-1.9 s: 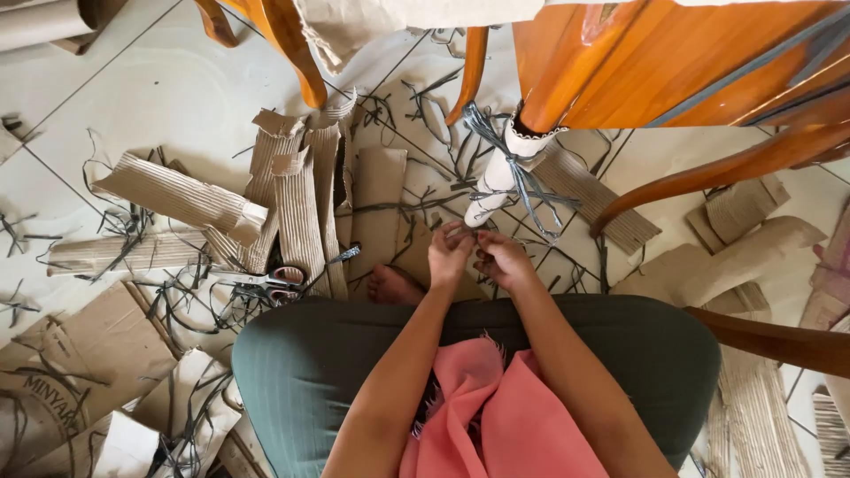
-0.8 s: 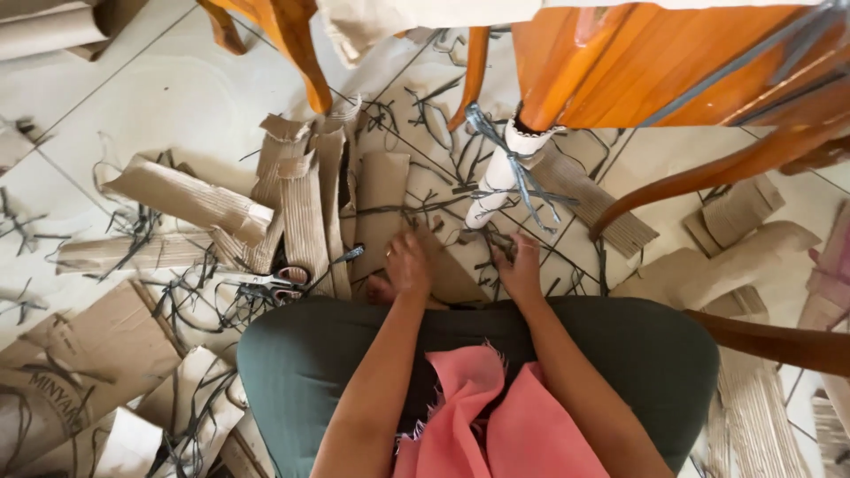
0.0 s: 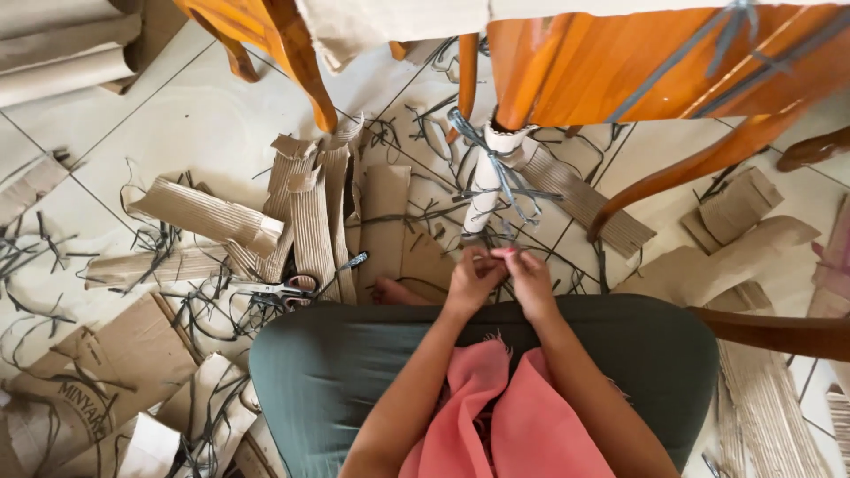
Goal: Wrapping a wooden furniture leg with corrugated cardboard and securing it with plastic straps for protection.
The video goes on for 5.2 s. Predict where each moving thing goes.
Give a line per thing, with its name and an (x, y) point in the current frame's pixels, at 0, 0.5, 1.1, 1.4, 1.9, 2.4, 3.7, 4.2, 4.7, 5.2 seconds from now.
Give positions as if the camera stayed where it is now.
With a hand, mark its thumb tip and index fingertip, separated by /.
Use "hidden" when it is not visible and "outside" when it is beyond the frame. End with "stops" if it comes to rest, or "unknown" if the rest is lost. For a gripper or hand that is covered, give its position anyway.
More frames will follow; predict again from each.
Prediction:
wooden cabinet with cardboard-covered top: (657, 60) (650, 34) (626, 58) (565, 56) (525, 34) (539, 33) stops
corrugated cardboard strip: (584, 199) (584, 199) (584, 199) (584, 199) (584, 199) (592, 212) (645, 192) (667, 212) (609, 216) (583, 215)
black plastic strap: (494, 254) (654, 211) (635, 204) (601, 221) (567, 229) (577, 236) (670, 278) (632, 274) (654, 252) (641, 224)
left hand: (504, 269)/(488, 256) (501, 244)/(480, 223) (479, 192)/(476, 175) (427, 188)/(405, 174) (422, 162)/(390, 149) (508, 248)/(484, 211) (621, 275)/(593, 223) (750, 251)/(729, 178) (604, 210)/(611, 224) (603, 196)/(582, 171)
right hand: (505, 246)/(492, 247) (651, 190)/(648, 193) (615, 186)/(619, 181) (585, 210)/(590, 204) (546, 215)/(557, 208) (571, 240)/(572, 234) (635, 259)/(635, 243) (594, 270)/(592, 252) (621, 229)/(617, 220) (619, 204)/(625, 205)

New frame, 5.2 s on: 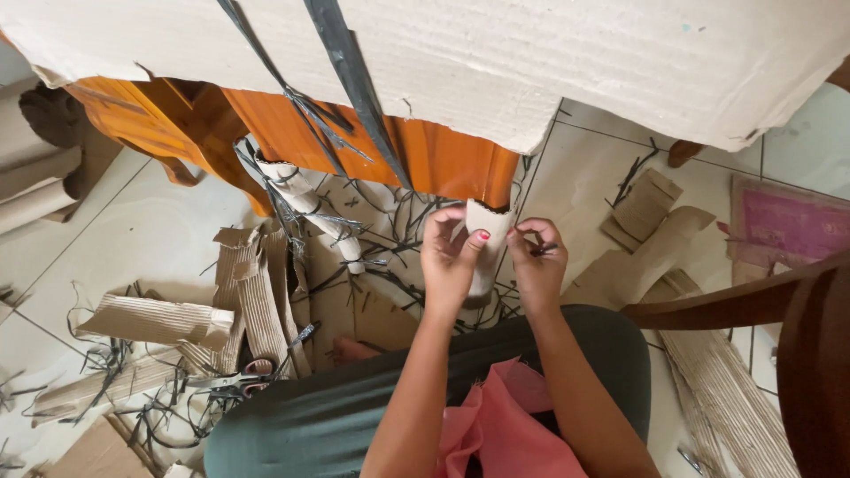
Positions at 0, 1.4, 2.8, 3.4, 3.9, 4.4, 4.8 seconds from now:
corrugated cardboard strip: (485, 248) (480, 258) (480, 257) (482, 253) (491, 241) (491, 235) (493, 231)
black plastic strap: (537, 246) (527, 237) (555, 223) (511, 234) (488, 245) (478, 254) (483, 249)
left hand: (487, 231)/(463, 214) (481, 215)/(498, 194) (484, 218)/(499, 198) (487, 221)/(486, 209) (477, 225)/(477, 215) (490, 243)/(483, 240) (500, 239)/(497, 241)
right hand: (514, 232)/(519, 232) (516, 218)/(512, 209) (545, 217)/(538, 192) (516, 239)/(509, 208) (480, 218)/(510, 203) (478, 212)/(509, 196) (513, 239)/(516, 206)

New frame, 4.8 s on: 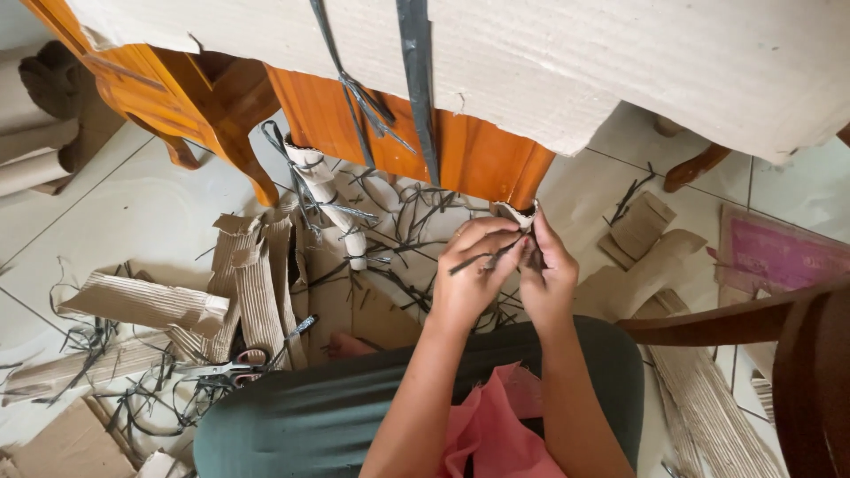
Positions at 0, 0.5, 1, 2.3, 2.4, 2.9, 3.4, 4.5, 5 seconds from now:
corrugated cardboard strip: (513, 232) (519, 243) (518, 251) (510, 222) (512, 223) (510, 227) (503, 233) (513, 234) (518, 220)
black plastic strap: (502, 250) (541, 254) (550, 259) (506, 257) (503, 257) (511, 244) (509, 247) (522, 238) (513, 261)
left hand: (523, 239)/(520, 241) (514, 234)/(526, 233) (534, 238)/(539, 239) (526, 251)/(530, 245) (522, 246)/(534, 238) (512, 241)/(522, 236) (518, 249)/(521, 245) (523, 249)/(527, 250) (520, 248)/(529, 256)
right hand: (528, 243)/(535, 210) (546, 240)/(548, 211) (545, 254)/(555, 240) (517, 249)/(518, 242) (524, 249)/(525, 241) (513, 230)/(519, 222) (542, 223)/(539, 221) (538, 228)/(533, 223) (531, 231)/(531, 226)

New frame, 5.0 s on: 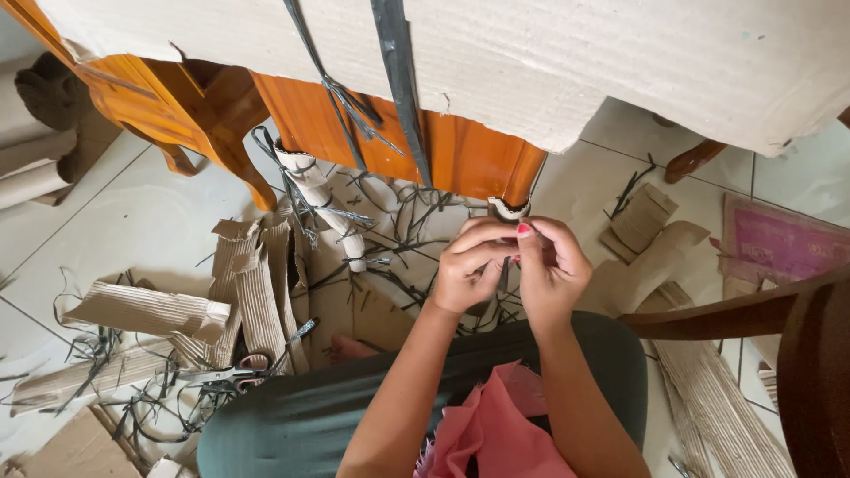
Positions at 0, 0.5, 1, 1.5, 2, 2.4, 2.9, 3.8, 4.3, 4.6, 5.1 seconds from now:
corrugated cardboard strip: (506, 219) (517, 248) stops
black plastic strap: (509, 259) (516, 236) (502, 231) (505, 223) (510, 227) (517, 225) (516, 232) (514, 212) (512, 219) (510, 225) (506, 228)
left hand: (515, 246)/(524, 254) (502, 242)/(509, 242) (463, 227)/(478, 233) (453, 211)/(461, 220) (506, 236)/(497, 231) (506, 229)/(508, 234) (515, 233)/(512, 238) (513, 237)/(491, 211) (508, 237)/(496, 217) (508, 233)/(474, 211) (516, 240)/(474, 213)
right hand: (526, 229)/(526, 224) (562, 240)/(551, 242) (561, 232)/(554, 236) (569, 224)/(562, 230) (525, 223)/(521, 229) (547, 229)/(543, 232) (502, 238)/(505, 235) (525, 225)/(527, 220) (521, 232)/(516, 227) (520, 228)/(520, 229) (525, 239)/(522, 239)

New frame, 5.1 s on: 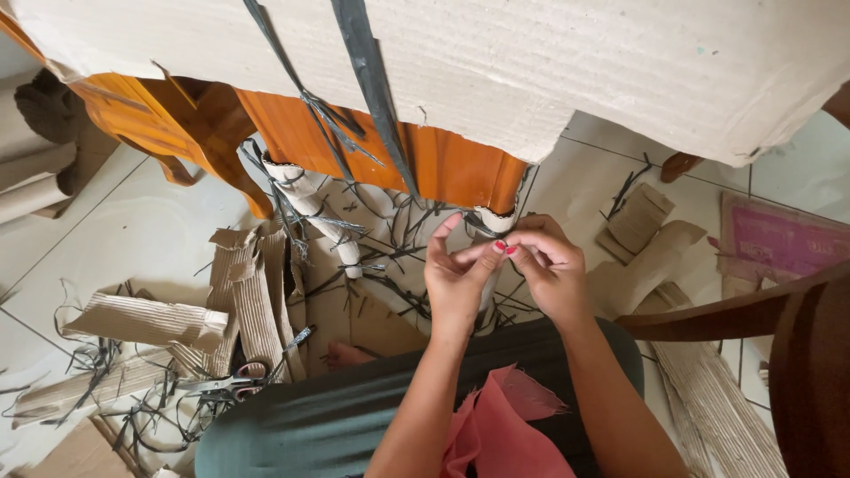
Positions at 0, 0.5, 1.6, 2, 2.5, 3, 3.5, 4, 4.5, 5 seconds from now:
corrugated cardboard strip: (487, 266) (487, 266) (478, 258) (477, 251) (476, 247) (480, 261) (481, 260) (474, 255) (481, 246) (481, 244)
left hand: (502, 246)/(462, 219) (494, 260)/(446, 263) (465, 273)/(460, 259) (464, 259)/(463, 259) (464, 250)/(462, 236) (464, 251)/(468, 243) (482, 245)/(487, 228) (476, 250)/(486, 245) (469, 251)/(484, 246) (469, 253)/(481, 247)
right hand: (512, 245)/(509, 245) (506, 244)/(503, 239) (480, 285)/(493, 257) (489, 263)/(493, 257) (491, 270)/(496, 263) (467, 277)/(498, 255) (477, 261)/(491, 241) (478, 268)/(483, 252) (508, 298)/(508, 284) (508, 286)/(511, 283)

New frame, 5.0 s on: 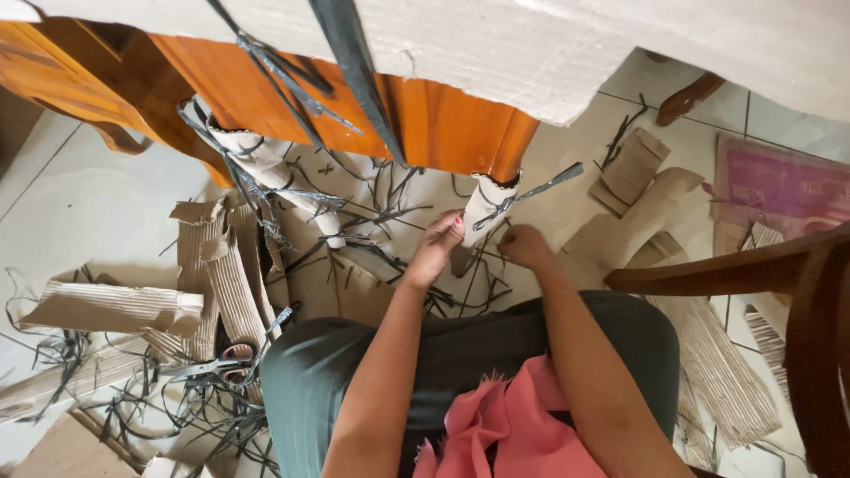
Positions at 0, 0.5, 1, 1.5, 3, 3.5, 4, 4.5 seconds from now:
corrugated cardboard strip: (479, 218) (480, 215) (481, 218) (484, 212) (492, 209) (493, 208) (497, 203) (497, 203)
thin black plastic strap scrap: (506, 231) (525, 228) (517, 243) hidden hidden hidden hidden hidden
black plastic strap: hidden hidden hidden (491, 259) (490, 220) (485, 240) (493, 245) (507, 248)
left hand: (461, 220)/(474, 212) (462, 216)/(476, 209) (467, 214)/(485, 206) (465, 211)/(482, 201) (478, 209)/(478, 196) (468, 215)/(471, 206) (478, 237)/(493, 238) (495, 224)/(514, 228)
right hand: (501, 247)/(504, 243) (548, 208)/(546, 203) (562, 224)/(551, 221) (491, 258)/(498, 260) (515, 226)/(518, 214) (497, 226)/(502, 232) (502, 225)/(506, 232) (506, 231)/(512, 232)

